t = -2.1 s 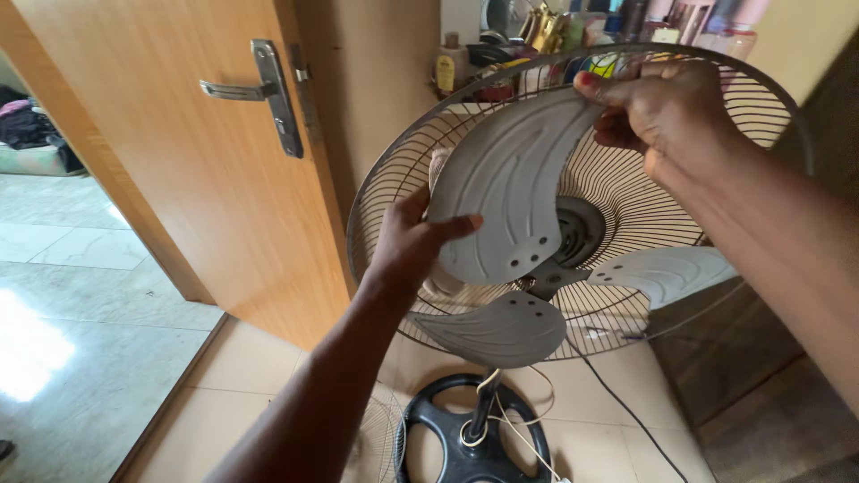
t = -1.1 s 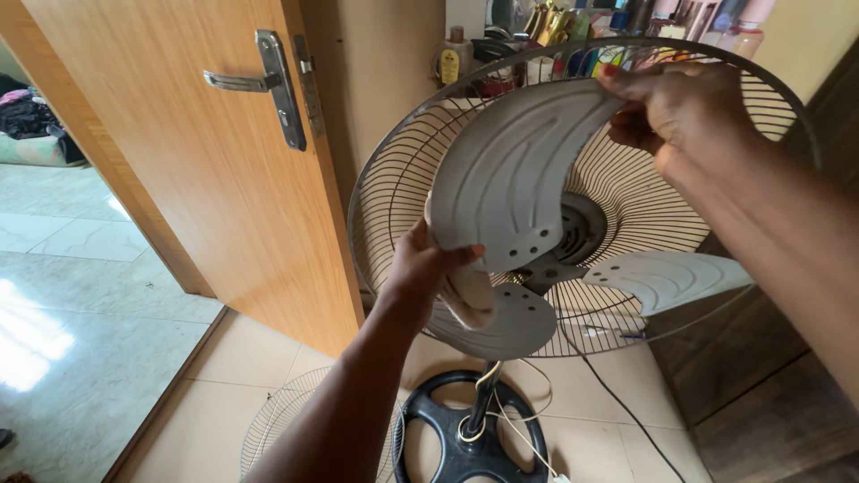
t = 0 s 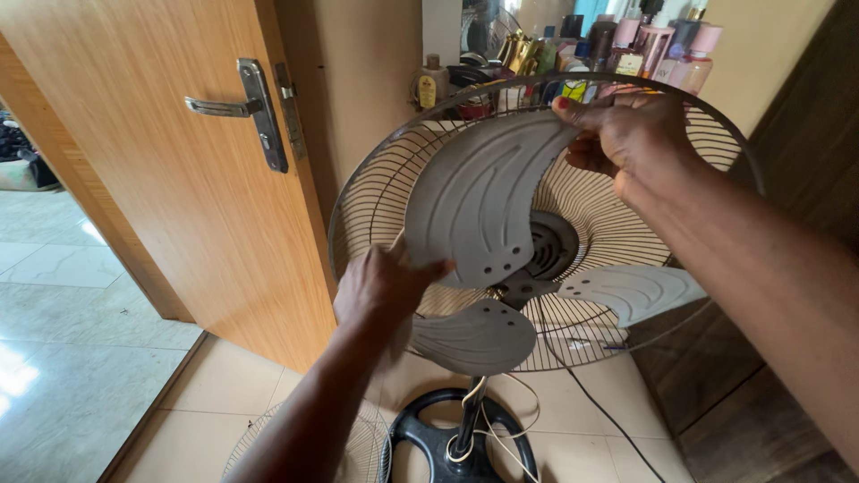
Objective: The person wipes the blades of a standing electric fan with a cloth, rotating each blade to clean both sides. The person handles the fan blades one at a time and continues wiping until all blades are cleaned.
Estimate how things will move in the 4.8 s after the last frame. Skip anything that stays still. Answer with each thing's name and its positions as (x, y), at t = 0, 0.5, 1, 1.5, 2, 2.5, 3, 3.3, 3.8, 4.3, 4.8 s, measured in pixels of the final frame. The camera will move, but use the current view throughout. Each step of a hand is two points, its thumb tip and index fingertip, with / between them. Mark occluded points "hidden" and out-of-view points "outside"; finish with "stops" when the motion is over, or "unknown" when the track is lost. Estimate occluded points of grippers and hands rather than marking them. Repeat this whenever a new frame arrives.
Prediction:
beige cleaning cloth: (397, 335) (400, 324) (401, 409) (390, 159) (493, 253) (399, 117) (417, 183) (496, 202) (494, 193) (538, 198) (475, 224)
grey three-blade fan rotor: (517, 279) (515, 278) (516, 278) (518, 278) (536, 272) (522, 277) (524, 277) (532, 278) (522, 274) (524, 287) (529, 284)
left hand: (448, 272)/(402, 272) (375, 253)/(375, 244) (362, 271)/(371, 291) (322, 32)/(321, 34) (534, 39)/(522, 43) (474, 65)/(468, 62) (473, 77)/(472, 67) (522, 80)/(543, 58) (536, 92)/(540, 87) (563, 123)/(575, 94) (441, 135)/(446, 120)
right hand: (560, 103)/(579, 112) (569, 103)/(589, 115) (570, 106)/(586, 119) (572, 105)/(584, 121) (575, 104)/(573, 112) (571, 103)/(581, 113) (564, 106)/(563, 117) (559, 111)/(558, 122) (594, 112)/(589, 116) (587, 110)/(577, 116) (578, 104)/(579, 115)

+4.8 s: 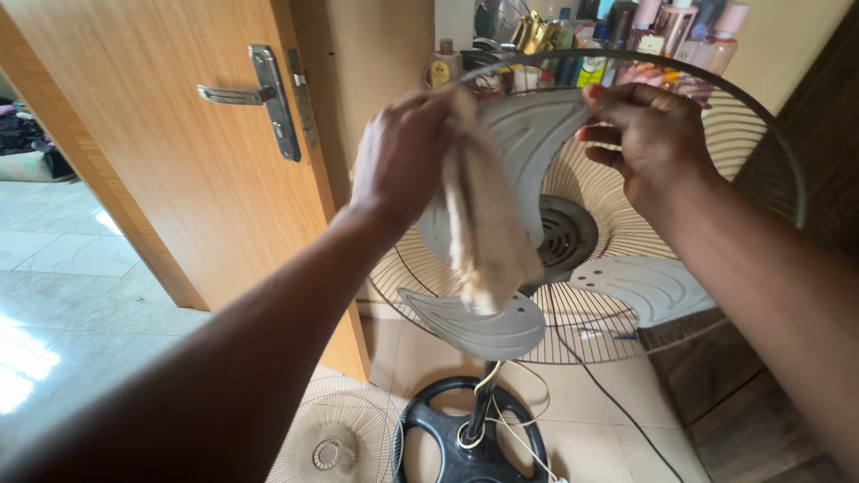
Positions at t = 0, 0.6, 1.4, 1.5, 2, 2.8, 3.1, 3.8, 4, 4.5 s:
beige cleaning cloth: (481, 215) (449, 272) (477, 396) (497, 382) (542, 278) (531, 273) (475, 244) (467, 235) (520, 261) (472, 249)
left hand: (447, 124)/(452, 108) (424, 208)/(418, 209) (484, 324)/(466, 324) (509, 287)/(497, 295) (472, 160)/(436, 121) (476, 130)/(462, 126) (482, 126)/(467, 118) (482, 136)/(466, 129) (481, 139)/(464, 134) (485, 138)/(471, 132)
right hand: (588, 92)/(589, 103) (573, 94)/(576, 104) (584, 94)/(583, 112) (572, 120)/(564, 148) (590, 235)/(572, 235) (534, 263)/(538, 241) (497, 205)/(508, 194) (514, 206)/(504, 192) (516, 240)/(516, 225) (508, 220)/(510, 219)

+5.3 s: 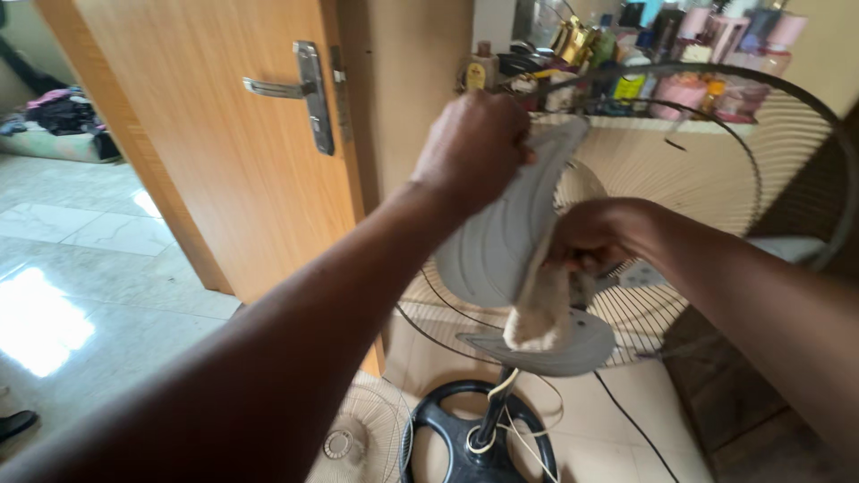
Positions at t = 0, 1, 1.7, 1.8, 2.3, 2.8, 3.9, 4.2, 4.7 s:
beige cleaning cloth: (542, 295) (541, 287) (547, 263) (512, 214) (552, 260) (527, 256) (543, 326) (435, 313) (444, 323)
left hand: (535, 146)/(520, 138) (533, 143)/(520, 137) (534, 134)/(515, 126) (520, 121)/(536, 109) (523, 143)/(505, 138) (521, 147)/(506, 142) (525, 155)/(514, 144) (526, 162)/(510, 145) (518, 157)/(502, 141)
right hand: (545, 260)/(548, 263) (546, 241)/(541, 251) (531, 222)/(544, 218) (534, 162)/(538, 165) (543, 224)/(541, 214) (534, 218)/(545, 216) (500, 259)/(497, 253) (473, 261)/(458, 263) (488, 243)/(459, 264)

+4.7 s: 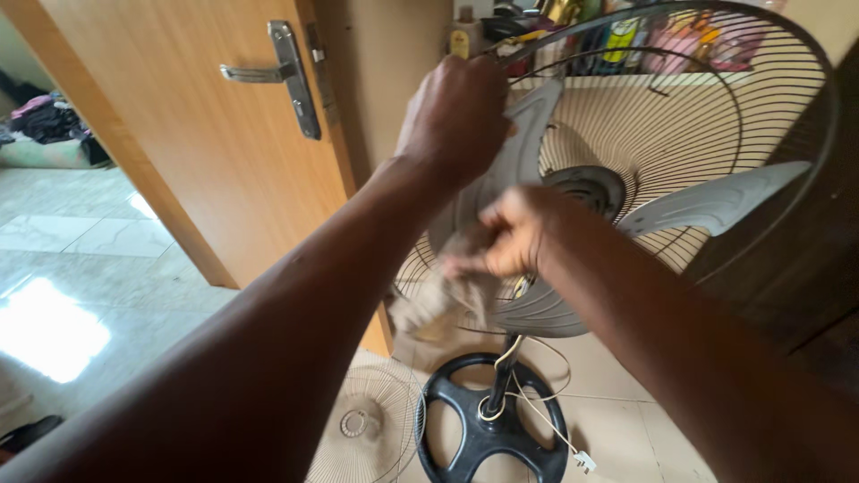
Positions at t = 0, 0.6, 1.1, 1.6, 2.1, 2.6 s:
beige cleaning cloth: (443, 295) (495, 227) (483, 260) (541, 186) (557, 204) (601, 197)
left hand: (510, 121)/(493, 105) (551, 55)/(515, 125) (507, 94)/(490, 114) (511, 118)/(492, 111) (499, 118)/(496, 102) (499, 105)/(488, 99)
right hand: (483, 214)/(456, 236) (510, 113)/(517, 91) (484, 223)/(475, 216) (545, 100)/(575, 92) (553, 113)/(554, 111) (641, 110)/(642, 95)

